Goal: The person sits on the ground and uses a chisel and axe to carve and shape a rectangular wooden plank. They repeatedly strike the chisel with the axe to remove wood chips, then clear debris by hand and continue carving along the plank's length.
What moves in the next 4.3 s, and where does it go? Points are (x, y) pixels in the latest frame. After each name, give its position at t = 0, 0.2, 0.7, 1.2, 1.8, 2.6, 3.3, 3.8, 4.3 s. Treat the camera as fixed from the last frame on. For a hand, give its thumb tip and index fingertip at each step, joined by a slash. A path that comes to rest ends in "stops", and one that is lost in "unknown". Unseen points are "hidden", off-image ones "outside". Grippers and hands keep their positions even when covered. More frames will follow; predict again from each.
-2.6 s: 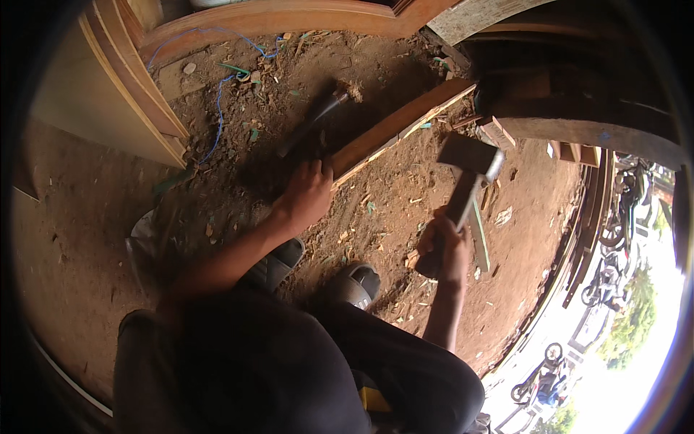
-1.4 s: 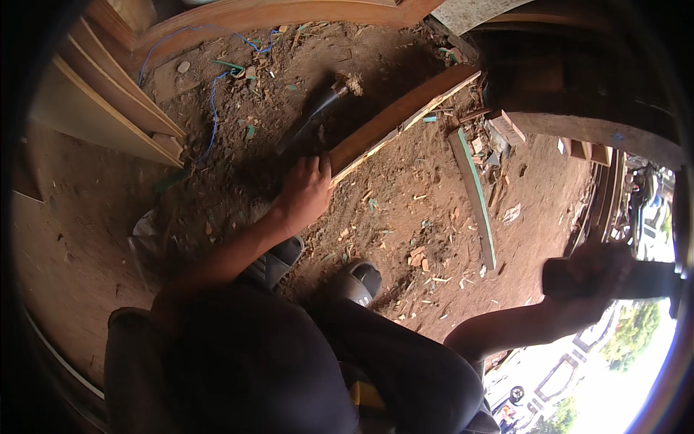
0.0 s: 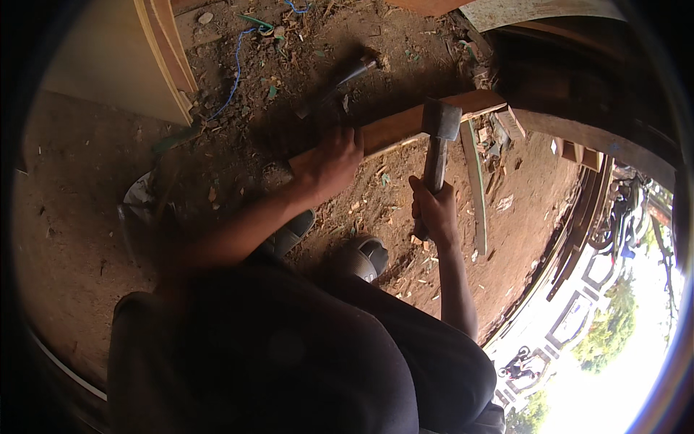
short-handled axe: (437, 152) (442, 164) (614, 268) (466, 195) (424, 176) (422, 222) (583, 271) (493, 200) (438, 182)
left hand: (348, 157)/(349, 137) (347, 154)/(350, 133) (345, 155)/(343, 136) (348, 164)/(352, 134) (350, 165)/(356, 138) (324, 175)/(323, 140) (316, 179)/(305, 154) (315, 175)/(307, 151) (315, 173)/(308, 146)
right hand: (411, 178)/(417, 193) (422, 196)/(426, 208) (551, 197)/(542, 196) (444, 221)/(445, 228) (408, 200)/(412, 212) (416, 235)/(408, 234) (567, 235)/(553, 239) (472, 229)/(471, 233) (425, 202)/(424, 210)

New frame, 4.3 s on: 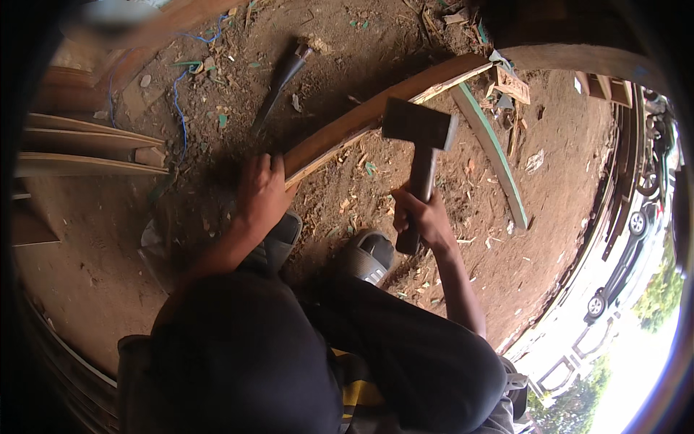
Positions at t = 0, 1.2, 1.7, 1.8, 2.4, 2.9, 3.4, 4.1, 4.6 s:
short-handled axe: (422, 161) (499, 188) (422, 167) (427, 181) (603, 261) (425, 187) (645, 355) (404, 217) (395, 218)
left hand: (294, 180)/(277, 157) (292, 180)/(279, 157) (292, 180)/(278, 157) (293, 179)/(279, 156) (293, 182)/(280, 156) (295, 181)/(282, 157) (298, 181)/(286, 158) (303, 184)/(287, 152) (295, 179)/(290, 170)
right hand: (409, 188)/(411, 198) (464, 230)/(464, 232) (399, 200)/(402, 208) (402, 219)/(404, 226) (544, 189)/(527, 185) (398, 218)/(401, 233) (582, 224)/(567, 225) (384, 232)/(382, 246) (380, 232)/(374, 240)

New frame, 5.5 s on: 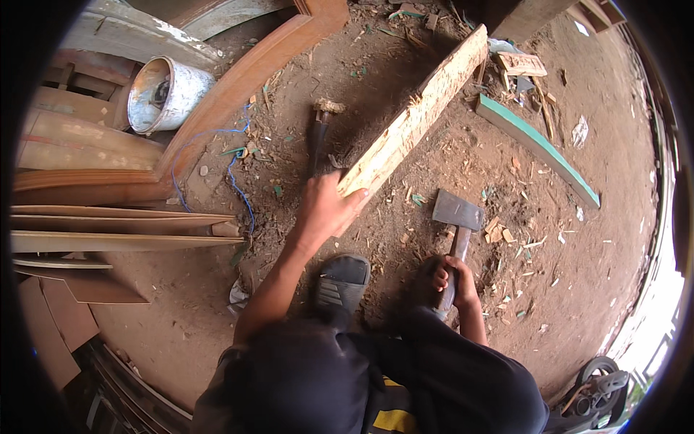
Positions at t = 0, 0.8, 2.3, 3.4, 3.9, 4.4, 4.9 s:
rough wooden plank: (412, 122) (436, 132) (397, 145) (405, 152) (412, 163) stops
left hand: (362, 193)/(348, 181) (405, 231)/(379, 198) (421, 260)/(406, 219) (233, 173)/(232, 174) (235, 168)/(234, 176) (249, 177)/(238, 175) (436, 86)/(422, 49)
right hand: (450, 258)/(444, 269) (474, 241)/(480, 236) (411, 163)/(424, 148) (430, 179)/(430, 196) (482, 224)/(468, 230) (571, 406)/(539, 423) (513, 433)/(510, 421)

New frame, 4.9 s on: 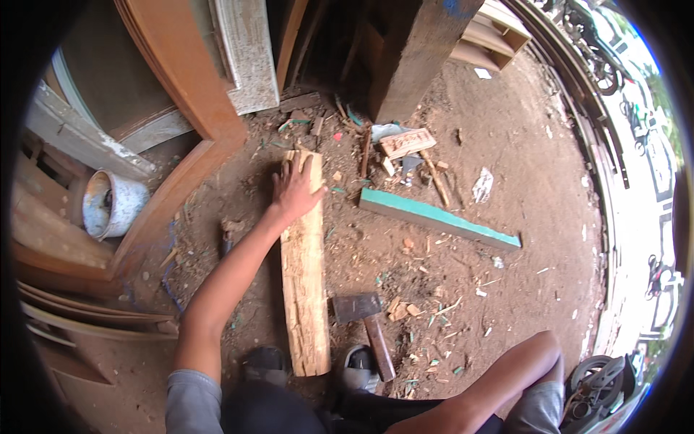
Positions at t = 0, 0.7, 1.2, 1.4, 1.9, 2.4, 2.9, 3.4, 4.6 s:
rough wooden plank: (305, 266) (301, 286) (302, 327) (303, 329) (301, 332) (299, 324) stops
short-handled axe: (370, 328) (370, 328) (370, 328) (370, 328) (381, 318) (372, 325) stops
left hand: (323, 189)/(308, 156) (306, 196)/(299, 168) (313, 272)/(303, 238) (315, 277)/(305, 240) (278, 299)/(276, 273) (240, 231)/(228, 229) (256, 249)/(251, 250) (223, 247)/(216, 236) (250, 298)/(249, 296)
right hand: outside (327, 404)/(348, 429) (345, 312)/(354, 318) (379, 324)/(395, 318) (379, 333)/(396, 321) (422, 299)/(430, 287) (346, 277)/(348, 261) (385, 280)/(394, 280) (374, 324)/(390, 319)

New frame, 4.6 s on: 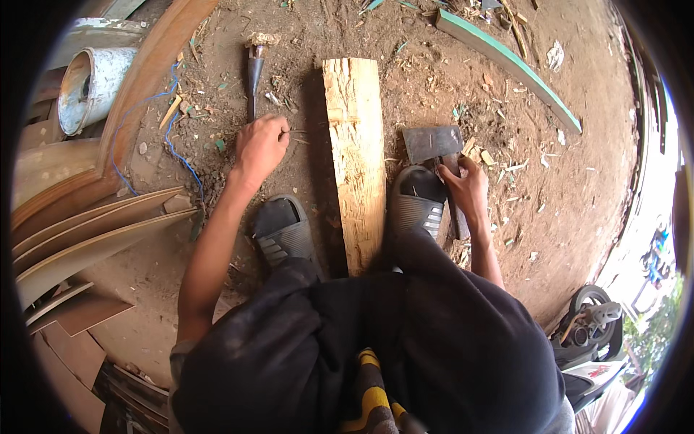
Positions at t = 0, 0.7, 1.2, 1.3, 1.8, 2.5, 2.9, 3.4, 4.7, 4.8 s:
short-handled axe: (447, 167) (440, 163) (441, 164) (442, 164) (439, 165) stops
thin bent metal rod: hidden (320, 97) (337, 102) (339, 103) (292, 86) stops
left hand: (285, 133)/(283, 130) (307, 106)/(307, 106) (315, 113)/(312, 121) (319, 117)/(317, 126) (305, 115)/(295, 102) (336, 130)/(337, 119) (339, 135)/(337, 132) (342, 125)/(333, 120) (332, 121)/(331, 119) (331, 121)/(330, 119)
right hand: (441, 165)/(456, 164) (447, 162)/(432, 164) (453, 161)/(431, 161) (454, 162)/(434, 159) (440, 163)/(427, 170) (426, 170)/(417, 176) stops

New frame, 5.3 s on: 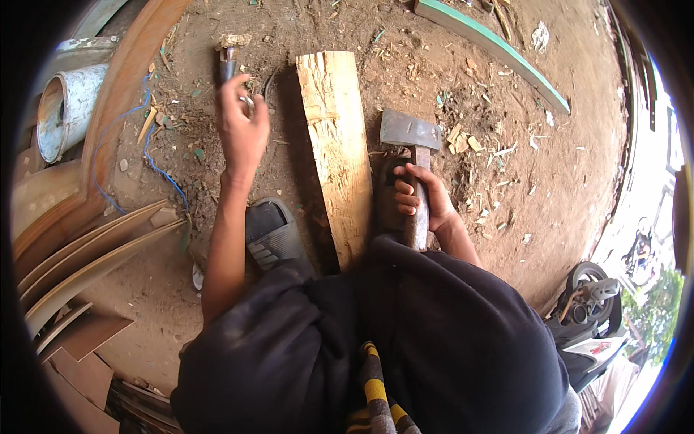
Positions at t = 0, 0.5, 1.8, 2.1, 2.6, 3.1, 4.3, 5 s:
short-handled axe: (420, 159) (420, 160) (419, 160) (419, 161) (419, 161) (418, 161) (430, 155) (391, 170)
left hand: (264, 97)/(260, 83) (312, 134)/(306, 118) (330, 132)/(329, 120) (330, 131)/(331, 118) (323, 132)/(329, 122) (326, 159)/(322, 153) (325, 182)/(325, 171) (265, 126)/(265, 127)
right hand: (412, 164)/(397, 172) (411, 164)/(397, 172) (412, 164)/(398, 172) (411, 164)/(397, 172) (411, 164)/(397, 173) (412, 164)/(396, 172) (428, 152)/(422, 165) (389, 181)/(393, 185)

